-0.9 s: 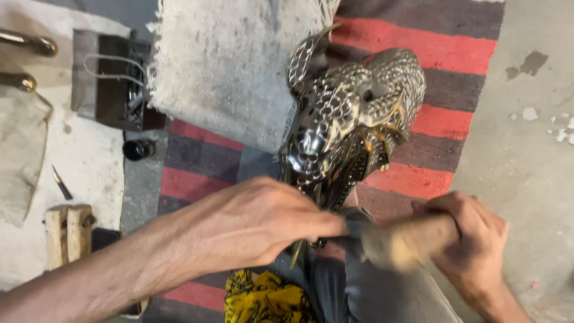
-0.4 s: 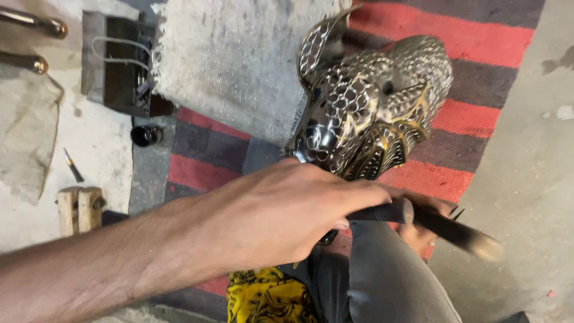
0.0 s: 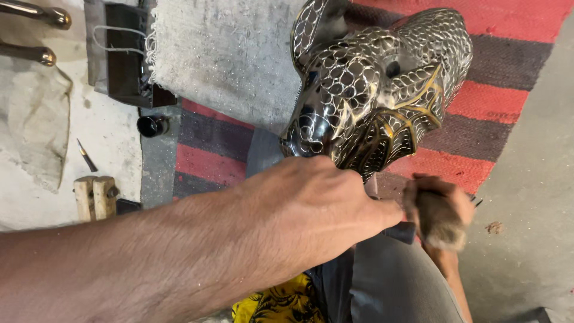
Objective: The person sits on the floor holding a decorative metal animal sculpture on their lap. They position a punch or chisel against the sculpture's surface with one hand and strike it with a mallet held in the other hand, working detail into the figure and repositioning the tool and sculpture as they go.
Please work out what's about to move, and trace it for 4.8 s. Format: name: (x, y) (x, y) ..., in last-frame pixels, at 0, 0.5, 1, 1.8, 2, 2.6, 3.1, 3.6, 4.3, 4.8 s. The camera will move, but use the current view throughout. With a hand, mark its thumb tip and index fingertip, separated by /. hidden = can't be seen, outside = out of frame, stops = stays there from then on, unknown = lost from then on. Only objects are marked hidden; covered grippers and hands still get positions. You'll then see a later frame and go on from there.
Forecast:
wooden mallet: (437, 217) (453, 210) (518, 167) (454, 126) (408, 136) (391, 138) (445, 143) (455, 164) (431, 171) (453, 177)
dark metal chisel: (395, 231) (391, 214) (368, 187) (285, 190) (281, 200) (320, 184) (356, 169) (388, 179) (390, 185) (389, 189)
left hand: (341, 228)/(364, 220) (341, 223)/(359, 206) (314, 196)/(365, 172) (305, 193)/(293, 170) (299, 196)/(286, 178) (310, 189)/(310, 171) (340, 193)/(348, 160) (354, 193)/(378, 178) (336, 193)/(380, 177) (337, 192)/(378, 186)
right hand: (408, 180)/(423, 179) (420, 182)/(442, 184) (446, 171)/(465, 155) (469, 154)/(483, 121) (475, 135)/(481, 99) (476, 145)/(482, 104) (486, 162)/(491, 130) (423, 182)/(429, 165) (392, 172)/(402, 173) (385, 167)/(397, 167)

